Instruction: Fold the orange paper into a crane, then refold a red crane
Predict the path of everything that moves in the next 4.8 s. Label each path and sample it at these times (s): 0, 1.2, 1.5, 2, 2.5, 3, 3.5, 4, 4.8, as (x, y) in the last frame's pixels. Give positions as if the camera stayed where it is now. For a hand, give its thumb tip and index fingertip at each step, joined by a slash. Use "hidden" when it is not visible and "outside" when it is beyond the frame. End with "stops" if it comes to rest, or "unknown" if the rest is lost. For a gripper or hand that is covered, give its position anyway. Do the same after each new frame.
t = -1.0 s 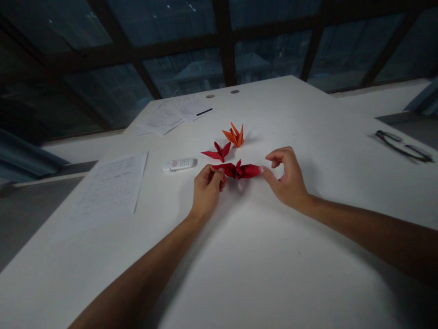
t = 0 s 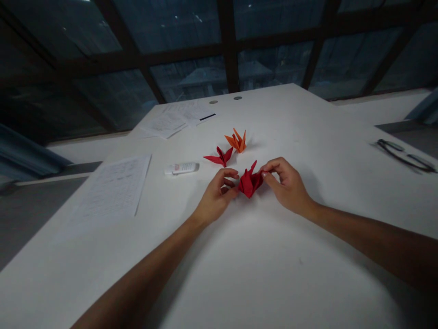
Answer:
red paper crane: (249, 184) (242, 200) (241, 198) (242, 198) stops
left hand: (241, 189)/(239, 178) (251, 202)/(247, 194) (251, 198)/(246, 193) (251, 198)/(245, 194) (252, 200)/(244, 194) (252, 197)/(248, 193) (251, 198)/(247, 193) (252, 199)/(247, 194) (253, 199)/(247, 196)
right hand: (264, 174)/(264, 174) (254, 196)/(248, 198) (255, 197)/(249, 196) stops

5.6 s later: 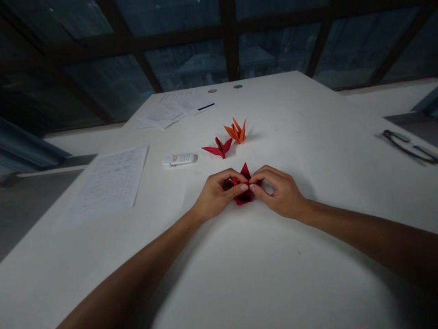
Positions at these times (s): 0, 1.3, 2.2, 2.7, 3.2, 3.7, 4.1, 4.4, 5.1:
red paper crane: (243, 187) (242, 187) (246, 181) (240, 171) (248, 179) (251, 181) (246, 176) (243, 170) (247, 169)
left hand: (250, 189)/(245, 185) (247, 185)/(245, 184) (244, 181)/(239, 177) (235, 171)/(234, 167) (243, 179)/(239, 167) (245, 190)/(240, 165) (237, 180)/(231, 163) (233, 174)/(225, 163) (232, 172)/(226, 163)
right hand: (253, 187)/(251, 187) (253, 187)/(252, 188) (257, 175)/(257, 179) (257, 171)/(257, 170) (253, 173)/(254, 175) (257, 166)/(260, 170) (259, 165)/(263, 169) (261, 166)/(261, 169) (262, 163)/(261, 165)

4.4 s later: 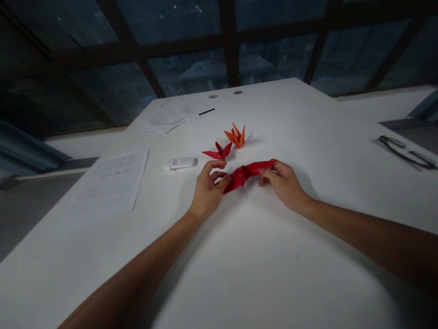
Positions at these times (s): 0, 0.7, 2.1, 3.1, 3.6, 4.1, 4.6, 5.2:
red paper crane: (243, 175) (246, 173) (245, 172) (235, 178) (234, 180) (248, 174) (248, 175) (248, 181)
left hand: (233, 178)/(225, 167) (232, 176)/(226, 167) (233, 179)/(232, 168) (228, 183)/(233, 174) (227, 178)/(235, 176) (253, 200)/(241, 168) (247, 189)/(240, 171) (241, 192)/(246, 182)
right hand: (261, 171)/(261, 173) (262, 167)/(261, 169) (263, 166)/(265, 171) (247, 190)/(246, 182) (247, 193)/(243, 184) (250, 186)/(251, 188) (249, 188)/(250, 190) (258, 174)/(253, 192)

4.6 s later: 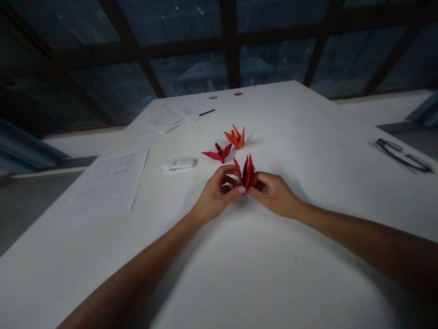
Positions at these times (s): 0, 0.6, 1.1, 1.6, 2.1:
left hand: (246, 190)/(239, 172) (240, 193)/(245, 183) (241, 191)/(248, 183) (239, 189)/(242, 176) (238, 181)/(235, 185)
right hand: (248, 190)/(249, 191) (257, 175)/(252, 193) (258, 173)/(252, 192) (252, 187)/(249, 194) (250, 191)/(246, 197)

